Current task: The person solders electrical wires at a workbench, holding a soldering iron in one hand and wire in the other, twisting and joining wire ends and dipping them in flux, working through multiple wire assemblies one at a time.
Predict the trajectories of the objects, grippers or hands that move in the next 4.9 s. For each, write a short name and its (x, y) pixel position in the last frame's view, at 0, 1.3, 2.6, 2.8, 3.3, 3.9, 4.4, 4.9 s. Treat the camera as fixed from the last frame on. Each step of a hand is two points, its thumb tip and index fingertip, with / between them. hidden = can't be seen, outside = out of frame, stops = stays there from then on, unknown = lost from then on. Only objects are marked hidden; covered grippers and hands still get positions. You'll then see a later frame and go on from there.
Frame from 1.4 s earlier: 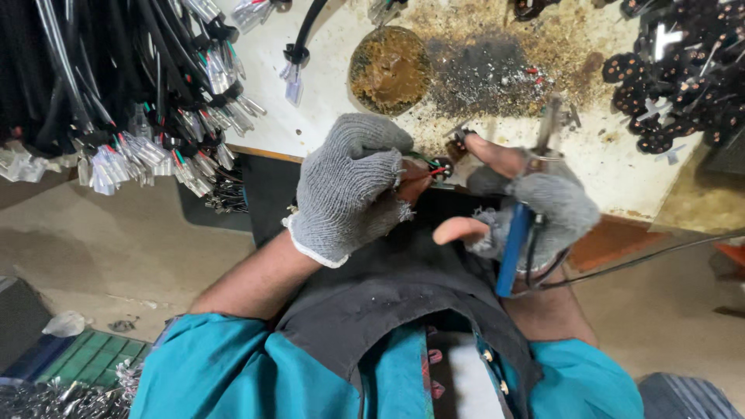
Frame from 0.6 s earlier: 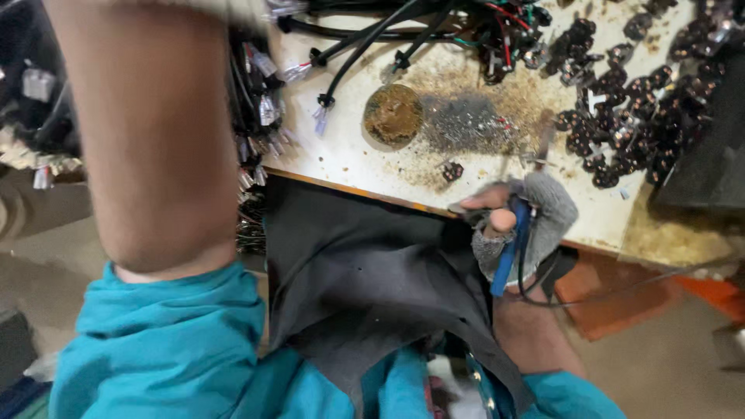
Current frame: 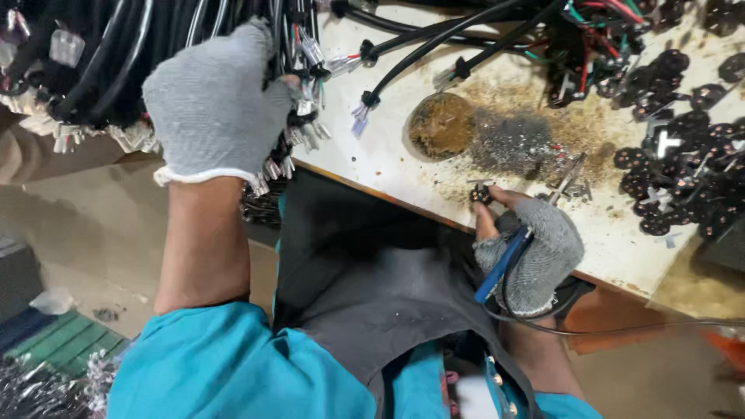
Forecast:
blue-handled soldering iron: (527, 233) (541, 269) (530, 261) (551, 256) (541, 228) (548, 249) (505, 276) (492, 270)
black cable with red and green wires: hidden (439, 249) (430, 246) (393, 211) (386, 140) (430, 211) (441, 211) (442, 208)
round black connector with metal tab: (480, 193) (482, 194) (482, 194) (482, 194) (483, 194) (464, 197) stops
left hand: (283, 90)/(249, 71) (443, 244)/(436, 248) (441, 264)/(439, 241) (421, 201)/(411, 197) (413, 148)/(397, 146) (444, 230)/(448, 206) (448, 226)/(451, 204) (453, 222)/(449, 198)
right hand: (476, 207)/(496, 192) (472, 251)/(472, 249) (460, 254)/(470, 250) (484, 224)/(498, 221) (484, 204)/(505, 196) (505, 259)/(502, 227) (478, 262)/(491, 253) (471, 253)/(479, 246)

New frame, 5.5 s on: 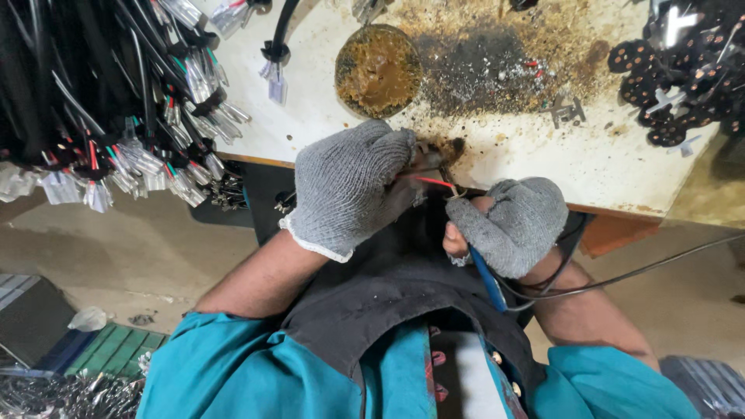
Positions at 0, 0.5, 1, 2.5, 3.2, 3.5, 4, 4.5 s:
blue-handled soldering iron: (470, 228) (482, 232) (477, 237) (522, 193) (517, 193) (523, 201) (534, 201) (530, 238)
black cable with red and green wires: (405, 177) (399, 176) (399, 176) (402, 178) (402, 177) (400, 200) (412, 204) (374, 204)
round black connector with metal tab: (431, 152) (431, 152) (431, 152) (431, 152) (429, 154) (435, 175) (437, 167) (359, 154)
left hand: (414, 191)/(406, 155) (418, 188)/(403, 163) (423, 190)/(410, 169) (426, 191)/(405, 165) (423, 185)/(406, 165) (418, 217)/(418, 189) (420, 219)/(417, 201) (376, 188)/(352, 195)
right hand: (445, 228)/(458, 224) (453, 229)/(460, 208) (457, 231)/(464, 218) (463, 187)/(477, 166) (442, 183)/(453, 179) (445, 207)/(450, 198) (447, 212)/(458, 204) (455, 221)/(466, 203)

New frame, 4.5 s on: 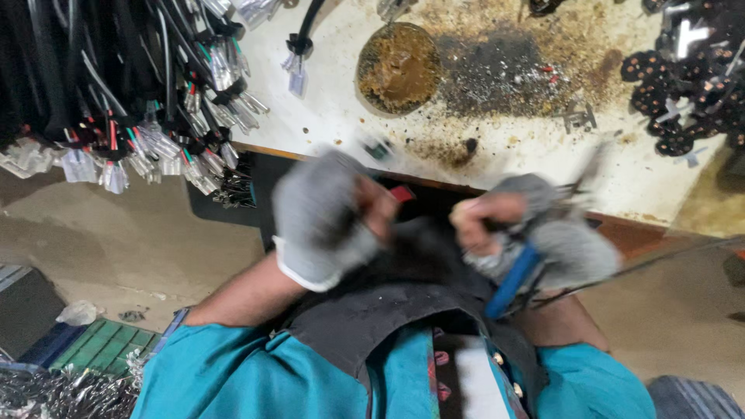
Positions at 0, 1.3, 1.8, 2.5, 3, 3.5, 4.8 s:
blue-handled soldering iron: (540, 239) (544, 215) (504, 181) (500, 185) (485, 235) (470, 229) (473, 231)
black cable with red and green wires: (390, 196) (423, 218) (428, 168) (429, 163) stops
round black connector with metal tab: (376, 148) (453, 188) (439, 153) stops
left hand: (393, 180)/(369, 186) (436, 245)/(420, 232) (421, 192)/(413, 160) (433, 168)/(428, 149) (433, 174)/(419, 164) (431, 181)/(424, 157) (432, 175)/(424, 156)
right hand: (466, 220)/(477, 202) (456, 196)/(468, 174) (471, 172)/(464, 154) (455, 173)/(461, 161) (450, 237)/(466, 215) (448, 225)/(457, 219) (449, 242)/(455, 226)

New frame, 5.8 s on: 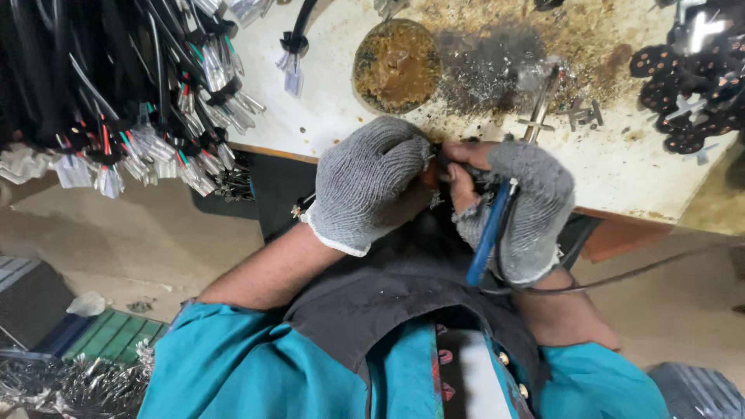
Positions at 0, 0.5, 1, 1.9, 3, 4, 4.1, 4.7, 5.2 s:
blue-handled soldering iron: (512, 180) (512, 185) (512, 186) (517, 193) (539, 209) (539, 211) (544, 207) (550, 216) outside
black cable with red and green wires: (427, 166) (429, 166) (426, 166) (421, 172) (409, 175) (448, 200) (426, 205) hidden hidden
round black connector with metal tab: (436, 151) (436, 152) (437, 152) (444, 158) (462, 159) (463, 163) (469, 160) hidden hidden
left hand: (430, 179)/(421, 162) (430, 177)/(424, 158) (431, 182)/(425, 163) (427, 181)/(422, 155) (407, 187)/(409, 176) (420, 267)/(447, 213) (400, 244)/(415, 201) (434, 229)/(412, 187) (419, 238)/(422, 223)
right hand: (452, 161)/(450, 152) (456, 162)/(451, 152) (459, 167)/(455, 159) (446, 185)/(460, 150) (457, 193)/(479, 153) (482, 188)/(480, 155) (472, 190)/(486, 150) (477, 185)/(502, 168) (696, 98)/outside

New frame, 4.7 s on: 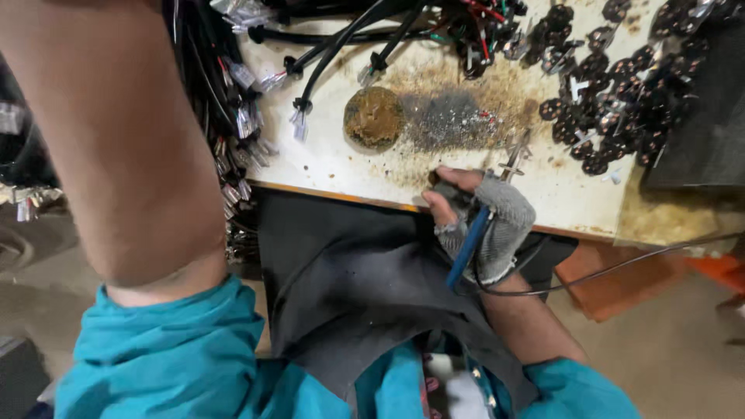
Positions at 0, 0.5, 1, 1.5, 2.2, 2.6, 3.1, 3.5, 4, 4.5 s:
blue-handled soldering iron: (489, 209) (615, 131) (599, 55) (574, 67) (496, 220) (476, 166) (472, 191) (464, 196) (466, 201) (473, 231)
black cable with red and green wires: hidden hidden hidden hidden hidden hidden hidden (142, 73) (169, 240) (403, 216)
round black connector with metal tab: hidden hidden hidden (543, 63) (425, 199) (398, 196) (422, 175) stops
left hand: (371, 149)/(356, 121) (398, 248)/(399, 233) (410, 240)/(408, 224) (410, 236)/(414, 216) (412, 206)/(399, 190) (393, 204)/(395, 191) (377, 206)/(378, 177) (164, 104)/(129, 76) (257, 201)/(252, 183) (396, 231)/(395, 198)
right hand: (433, 190)/(450, 177) (558, 117)/(621, 96) (552, 40)/(601, 6) (544, 58)/(568, 33) (458, 218)/(468, 203) (431, 151)/(433, 142) (418, 181)/(442, 178) (413, 181)/(436, 175) (417, 192)/(437, 180) (425, 215)/(434, 212)

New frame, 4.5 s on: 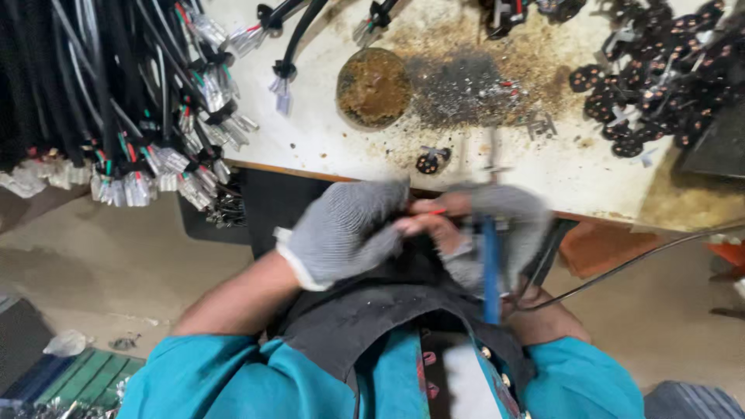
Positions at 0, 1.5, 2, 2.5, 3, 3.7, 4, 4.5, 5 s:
blue-handled soldering iron: (490, 230) (504, 201) (495, 178) (508, 215) (486, 235) (461, 233) (485, 239) (464, 238) (469, 238)
black cable with red and green wires: (410, 212) (389, 201) (306, 107) (393, 182) (401, 178) stops
left hand: (402, 232)/(400, 192) (405, 218)/(390, 200) (334, 115)/(315, 108) (406, 195)/(401, 175) (415, 196)/(400, 172) (420, 189)/(398, 166) (420, 192)/(398, 170) (419, 188)/(397, 169) (418, 187)/(396, 168)
right hand: (434, 210)/(445, 207) (432, 204)/(442, 197) (424, 168)/(466, 157) (463, 228)/(487, 191) (457, 230)/(466, 212) (436, 219)/(448, 246) (455, 227)/(459, 207) (440, 221)/(452, 249) (445, 218)/(456, 245)

